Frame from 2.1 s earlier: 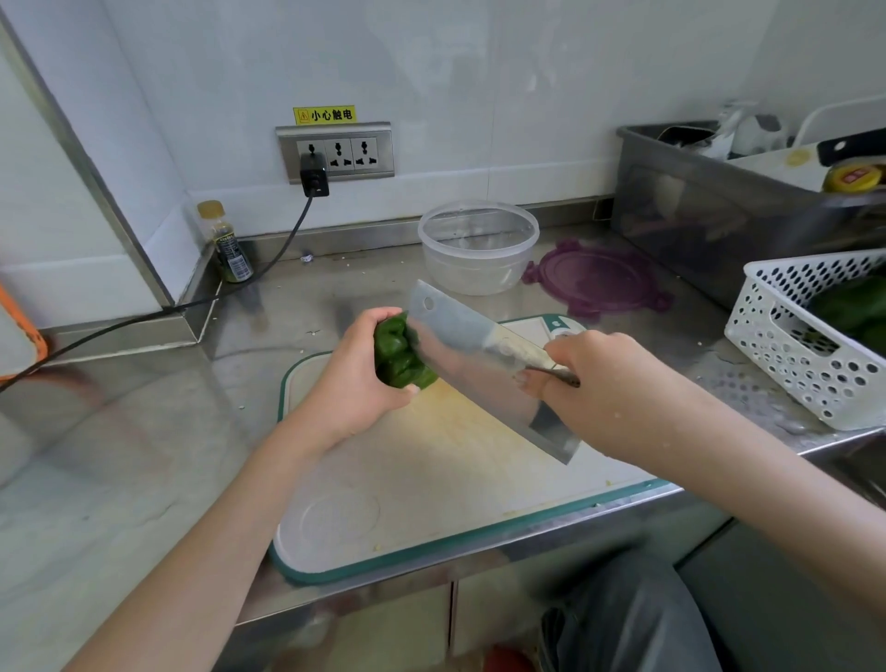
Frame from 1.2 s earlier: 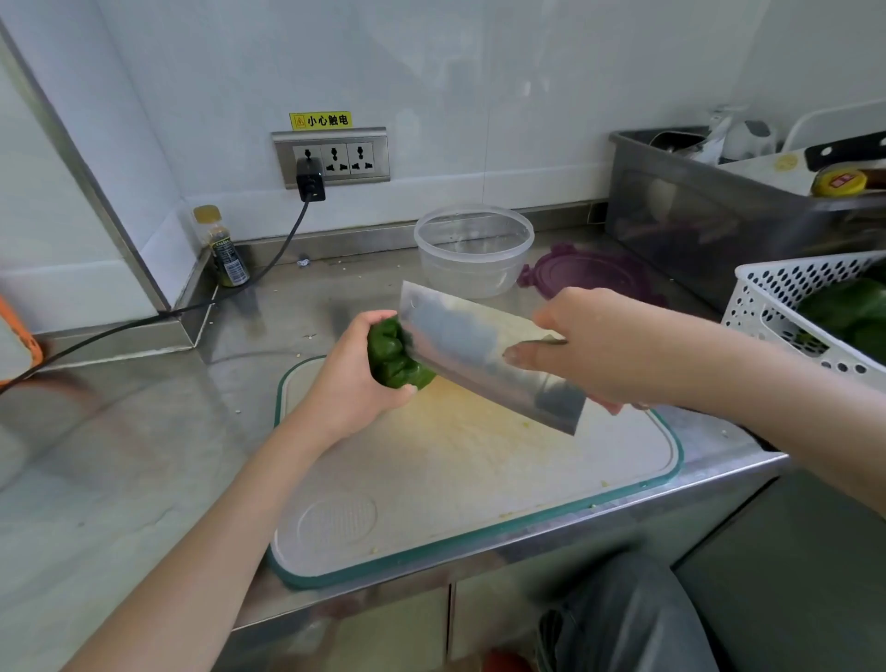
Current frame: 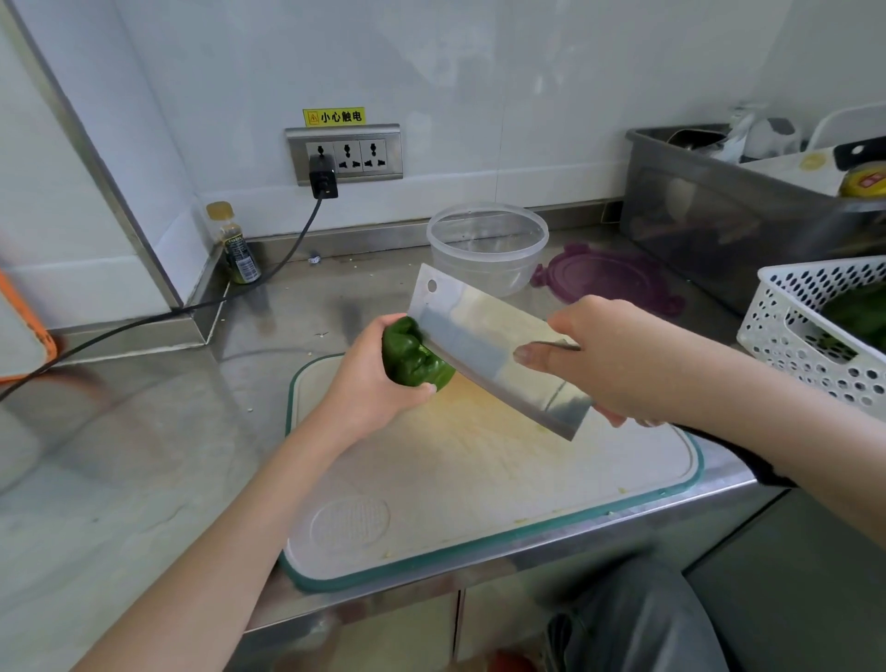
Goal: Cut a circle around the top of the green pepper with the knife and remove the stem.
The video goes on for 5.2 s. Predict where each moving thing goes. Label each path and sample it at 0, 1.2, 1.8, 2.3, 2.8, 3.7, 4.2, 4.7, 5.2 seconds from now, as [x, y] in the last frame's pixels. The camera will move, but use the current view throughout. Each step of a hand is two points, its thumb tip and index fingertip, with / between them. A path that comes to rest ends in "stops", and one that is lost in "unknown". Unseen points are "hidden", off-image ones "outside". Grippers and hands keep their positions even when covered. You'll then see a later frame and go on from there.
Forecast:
steel cleaver with black handle: [515, 358] [520, 366] [509, 351] [530, 354] [540, 362] [549, 353] [545, 363] [547, 350] [547, 350]
green bell pepper: [413, 355] [410, 356] [410, 356] [416, 357] [423, 357] [416, 357] [416, 344] [423, 362] [428, 367]
left hand: [436, 388]/[414, 320] [435, 390]/[413, 318] [429, 388]/[409, 324] [432, 391]/[415, 316] [434, 395]/[420, 316] [431, 396]/[419, 316] [440, 398]/[429, 304] [434, 413]/[439, 324] [438, 415]/[442, 326]
right hand: [512, 348]/[554, 371] [516, 359]/[572, 363] [504, 341]/[562, 346] [527, 342]/[584, 335] [539, 350]/[607, 359] [550, 338]/[615, 344] [545, 348]/[571, 365] [415, 361]/[428, 310] [419, 363]/[430, 320]

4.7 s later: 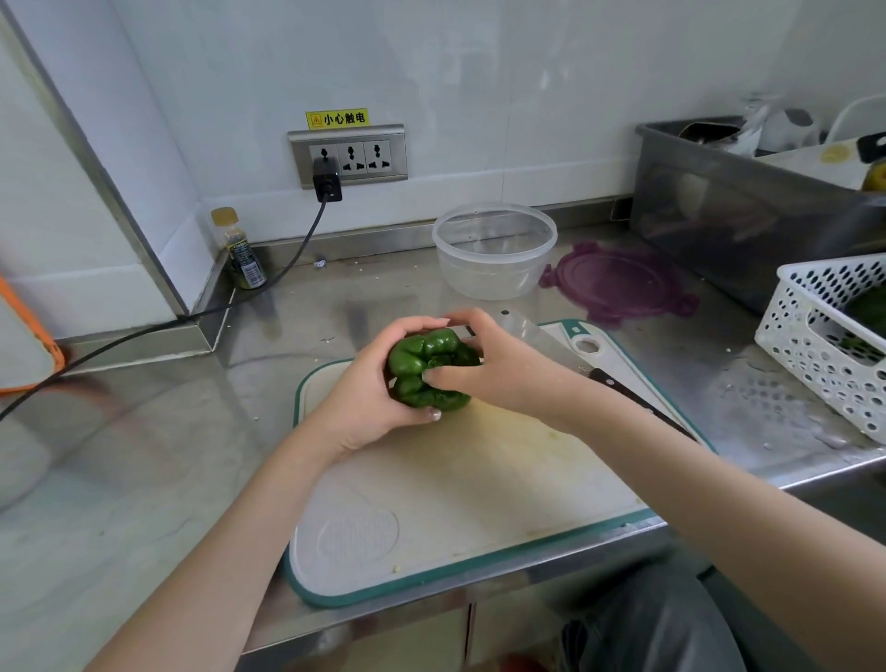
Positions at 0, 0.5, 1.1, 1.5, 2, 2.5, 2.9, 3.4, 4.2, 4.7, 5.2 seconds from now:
green bell pepper: [431, 369] [435, 374] [442, 384] [440, 384] [440, 384] [441, 377] [439, 369] [436, 373] [438, 375] [436, 374] [443, 366]
left hand: [443, 421]/[447, 330] [446, 423]/[450, 332] [451, 377]/[459, 323] [434, 367]/[451, 331] [432, 364]/[445, 328] [423, 345]/[437, 327] [474, 420]/[451, 330] [460, 418]/[441, 338] [429, 358]/[442, 326] [414, 348]/[426, 322] [415, 337]/[429, 316]
right hand: [423, 368]/[435, 315] [426, 370]/[437, 325] [417, 385]/[429, 333] [436, 374]/[430, 355] [433, 372]/[430, 356] [446, 366]/[451, 369] [427, 391]/[462, 375] [428, 390]/[434, 377] [423, 383]/[409, 369] [421, 381]/[433, 372] [425, 372]/[419, 361]

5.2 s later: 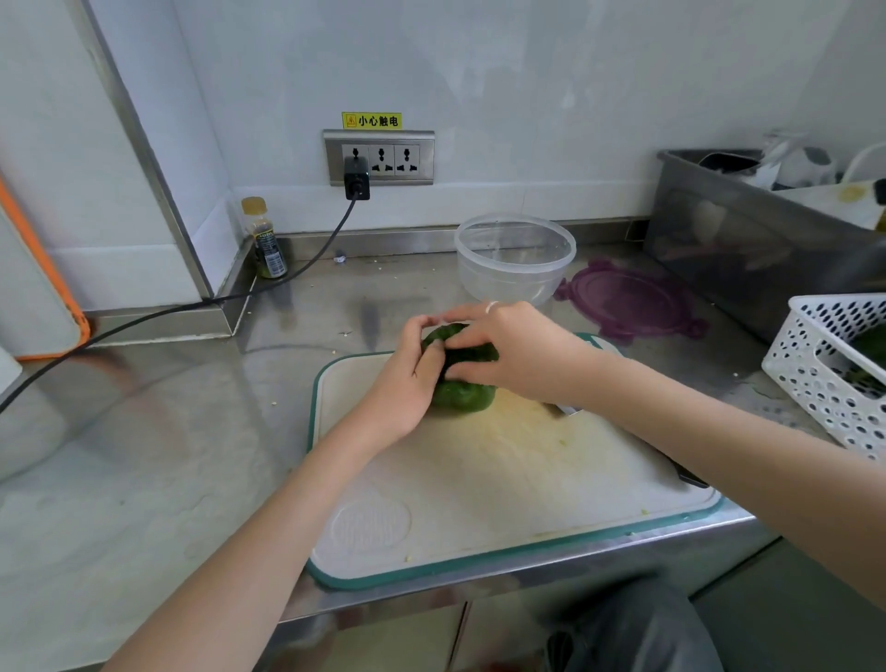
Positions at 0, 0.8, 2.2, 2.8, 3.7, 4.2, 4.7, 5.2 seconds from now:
steel cleaver with black handle: [570, 407] [573, 375] [571, 345] [543, 302] [516, 292] [512, 309] [595, 367] [684, 500]
green bell pepper: [461, 367] [455, 374] [490, 378] [495, 383] [478, 382] [483, 384] [463, 352] [470, 359]
left hand: [436, 337]/[451, 318] [469, 422]/[467, 334] [522, 417]/[467, 360] [508, 414]/[473, 359] [480, 403]/[468, 351] [488, 402]/[471, 357] [458, 388]/[444, 324] [474, 391]/[458, 335]
right hand: [445, 371]/[438, 360] [571, 407]/[586, 373] [590, 346]/[612, 381] [552, 310]/[566, 353] [513, 310]/[537, 352] [511, 313]/[538, 349] [604, 367]/[636, 405] [494, 357]/[486, 352]

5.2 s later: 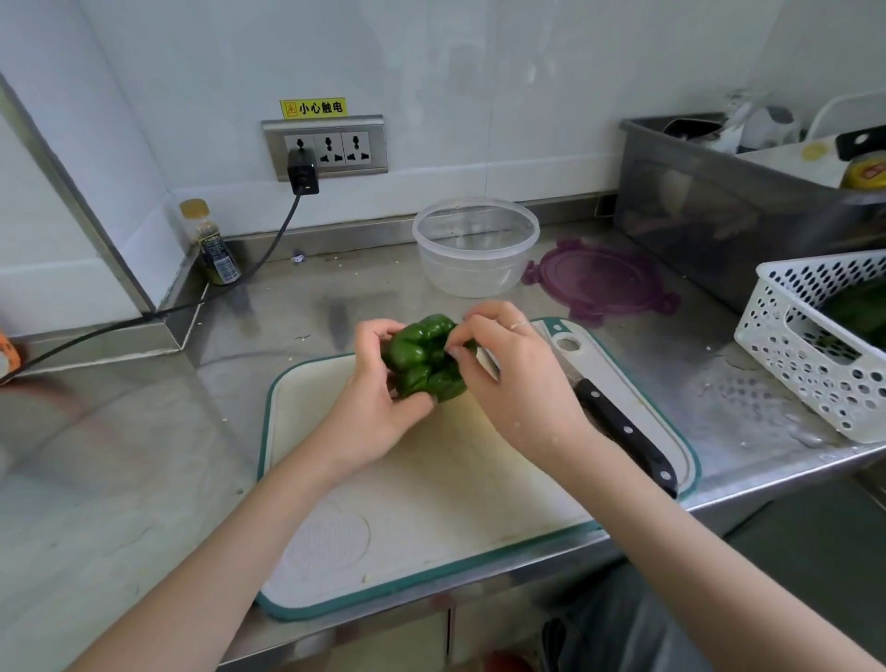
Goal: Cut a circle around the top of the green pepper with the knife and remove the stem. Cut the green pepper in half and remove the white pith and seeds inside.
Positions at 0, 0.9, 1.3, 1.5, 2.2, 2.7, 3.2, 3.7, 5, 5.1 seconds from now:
steel cleaver with black handle: [572, 374] [572, 374] [572, 374] [572, 374] [572, 374] [572, 374] [572, 374] [572, 374] [543, 365] [538, 360]
green bell pepper: [426, 358] [409, 357] [408, 364] [411, 366] [416, 359] [392, 343] [369, 322] [408, 351] [411, 396] [411, 398]
pepper stem with pale core: hidden hidden hidden hidden [428, 349] [457, 337] [423, 308] hidden [411, 324] [411, 324]
left hand: [435, 390]/[411, 333] [392, 335]/[396, 325] [393, 332]/[410, 317] [390, 333]/[411, 326] [425, 339]/[418, 299] [411, 383]/[401, 306] [391, 360]/[346, 294] [407, 403]/[402, 311] [429, 418]/[394, 364] [414, 422]/[387, 359]
right hand: [451, 353]/[443, 348] [412, 381]/[429, 368] [401, 377]/[412, 357] [403, 373]/[430, 366] [419, 368]/[418, 335] [461, 354]/[451, 314] [416, 321]/[416, 292] [401, 331]/[401, 307] [549, 374]/[562, 362] [554, 360]/[558, 353]

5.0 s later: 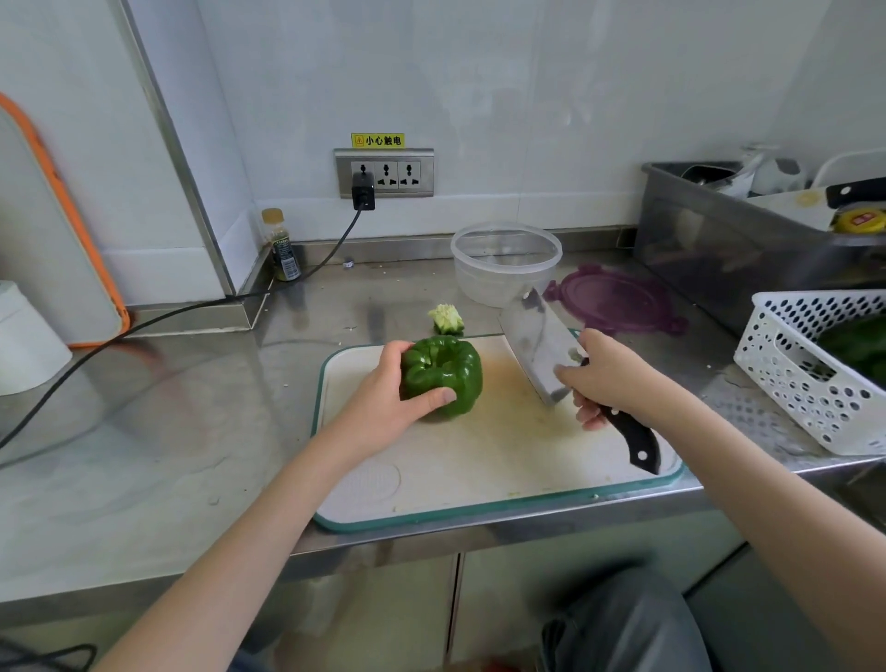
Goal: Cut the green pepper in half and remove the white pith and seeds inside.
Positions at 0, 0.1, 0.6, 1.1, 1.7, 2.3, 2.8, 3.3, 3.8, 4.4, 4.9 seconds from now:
steel cleaver with black handle: [554, 358] [549, 350] [473, 344] [456, 343] [467, 402] [548, 357] [602, 337] [616, 370] [581, 382] stops
green bell pepper: [442, 376] [441, 378] [439, 378] [437, 379] [438, 381] [401, 384] [406, 393] [410, 388] [451, 362] [502, 402] [459, 358]
left hand: [456, 393]/[429, 349] [442, 397]/[423, 345] [433, 393]/[414, 356] [433, 388]/[414, 354] [435, 392]/[423, 357] [412, 389]/[408, 346] [412, 409]/[412, 346] [421, 391]/[417, 346] [449, 347]/[445, 330] [500, 365]/[507, 373] [435, 318]/[442, 309]
right hand: [559, 370]/[572, 361] [564, 356]/[568, 350] [487, 338]/[514, 357] [473, 341]/[488, 362] [469, 382]/[479, 390] [561, 361]/[578, 381] [617, 331]/[612, 364] [635, 356]/[636, 397] [603, 368]/[623, 373] [503, 404]/[501, 359] [450, 340]/[459, 334]

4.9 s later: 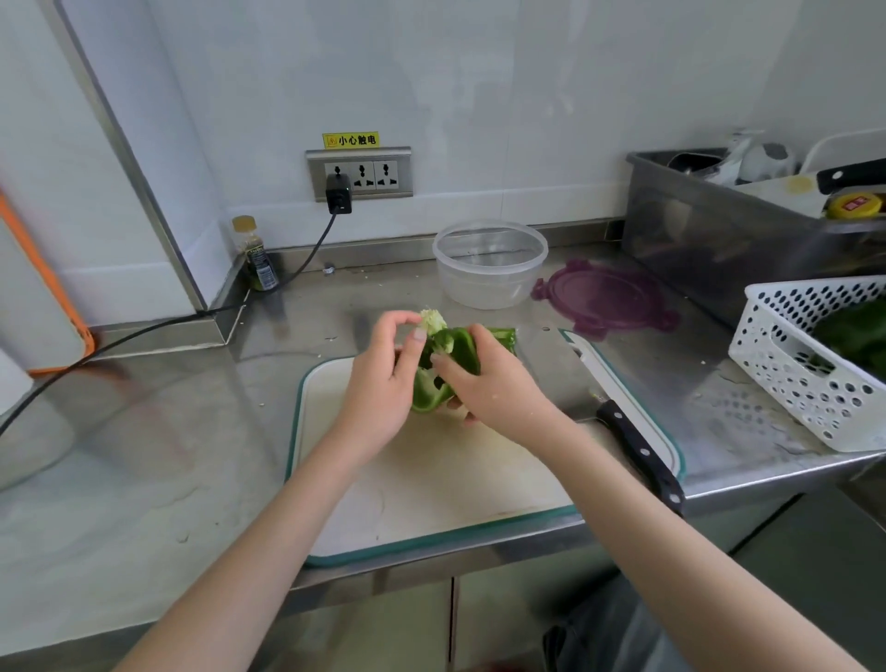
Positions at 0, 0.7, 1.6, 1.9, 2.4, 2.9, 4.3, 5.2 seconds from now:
green bell pepper: [443, 369] [419, 375] [394, 360] [389, 361] [384, 350] [372, 343] [374, 339] [380, 356]
left hand: [415, 328]/[422, 318] [403, 332]/[416, 346] [391, 329]/[383, 341] [373, 327]/[372, 342] [367, 323]/[363, 339] [352, 318]/[353, 327] [341, 318]/[360, 328] [379, 329]/[374, 355]
right hand: [432, 350]/[442, 343] [437, 361]/[422, 363] [401, 338]/[417, 333] [393, 351]/[396, 351] [434, 276]/[420, 272] [379, 336]/[408, 328] [430, 291]/[419, 279] [383, 356]/[396, 362]

